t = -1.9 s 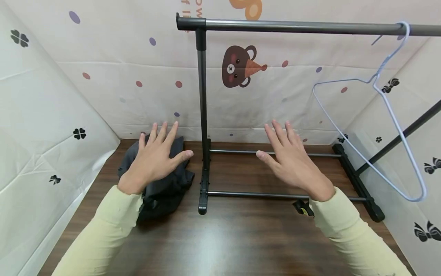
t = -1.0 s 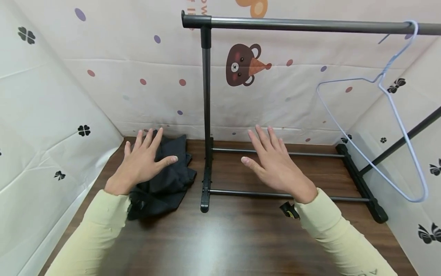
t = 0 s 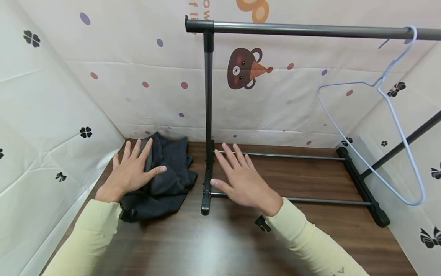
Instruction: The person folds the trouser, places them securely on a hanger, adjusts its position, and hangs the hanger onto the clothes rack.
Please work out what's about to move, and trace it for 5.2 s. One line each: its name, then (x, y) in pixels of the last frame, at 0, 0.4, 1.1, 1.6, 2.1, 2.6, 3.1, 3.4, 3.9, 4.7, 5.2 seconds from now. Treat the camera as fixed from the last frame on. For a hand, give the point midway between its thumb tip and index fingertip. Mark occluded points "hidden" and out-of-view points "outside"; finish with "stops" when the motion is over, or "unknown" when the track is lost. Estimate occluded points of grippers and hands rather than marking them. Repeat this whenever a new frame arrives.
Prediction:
dark grey trousers: (164, 182) (164, 182) (164, 182) (164, 182) (164, 182) (155, 182) (151, 175) (148, 174) (148, 174) (139, 177) (129, 179)
right hand: (214, 167) (199, 187) (178, 185) (170, 187) (169, 190) (172, 191) (175, 191) (176, 189) (180, 190) (190, 198) (186, 202)

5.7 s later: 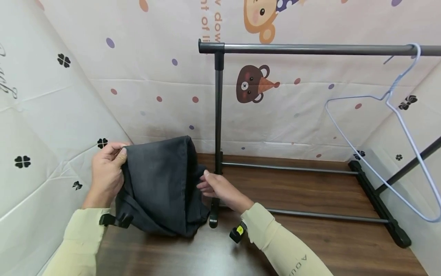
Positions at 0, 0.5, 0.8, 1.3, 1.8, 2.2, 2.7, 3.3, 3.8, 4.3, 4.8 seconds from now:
dark grey trousers: (160, 186) (163, 200) (170, 212) (179, 214) (182, 209) (183, 210) (189, 207) (191, 207) (198, 202) (203, 207) (208, 207)
left hand: (126, 147) (132, 171) (155, 199) (180, 204) (179, 165) (194, 162) (193, 160) (178, 152) (183, 154) (222, 167) (208, 184)
right hand: (202, 176) (196, 167) (187, 177) (201, 168) (208, 169) (210, 173) (215, 152) (221, 159) (246, 168) (224, 157) (239, 155)

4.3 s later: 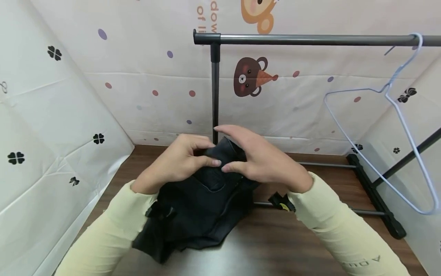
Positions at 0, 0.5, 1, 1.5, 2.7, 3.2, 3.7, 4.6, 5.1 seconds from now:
dark grey trousers: (200, 203) (205, 203) (217, 193) (227, 187) (241, 215) (246, 221) (245, 220) (246, 214) (247, 213)
left hand: (219, 163) (206, 180) (167, 183) (136, 171) (92, 171) (97, 171) (102, 171) (140, 163) (139, 164)
right hand: (221, 152) (237, 151) (269, 143) (326, 147) (435, 193) unknown

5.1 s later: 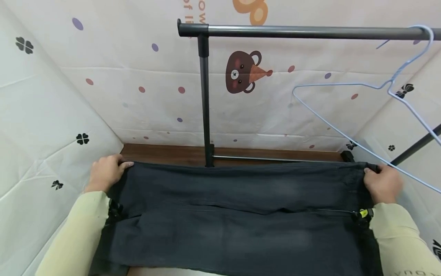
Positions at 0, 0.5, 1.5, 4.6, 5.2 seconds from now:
left hand: (126, 165) (113, 178) (126, 191) (49, 219) unknown
right hand: (375, 172) (379, 169) (320, 204) unknown

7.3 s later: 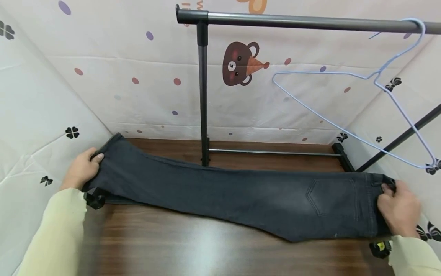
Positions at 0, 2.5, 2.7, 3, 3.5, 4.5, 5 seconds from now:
dark grey trousers: (241, 196) (241, 202) (245, 202) (242, 202) (242, 204) (241, 208) (242, 209)
right hand: (394, 192) (383, 191) (350, 197) (292, 236) (297, 245) (297, 251) (294, 250)

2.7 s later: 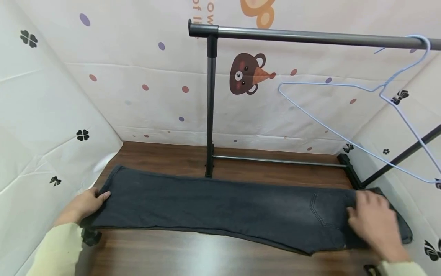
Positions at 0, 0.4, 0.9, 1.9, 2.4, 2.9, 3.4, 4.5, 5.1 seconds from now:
dark grey trousers: (248, 209) (246, 209) (245, 211) (244, 215) (245, 216) (241, 214) (229, 214) stops
right hand: (356, 208) (296, 245) (301, 255) (300, 261) (297, 260) (291, 259) (280, 260) (281, 258) unknown

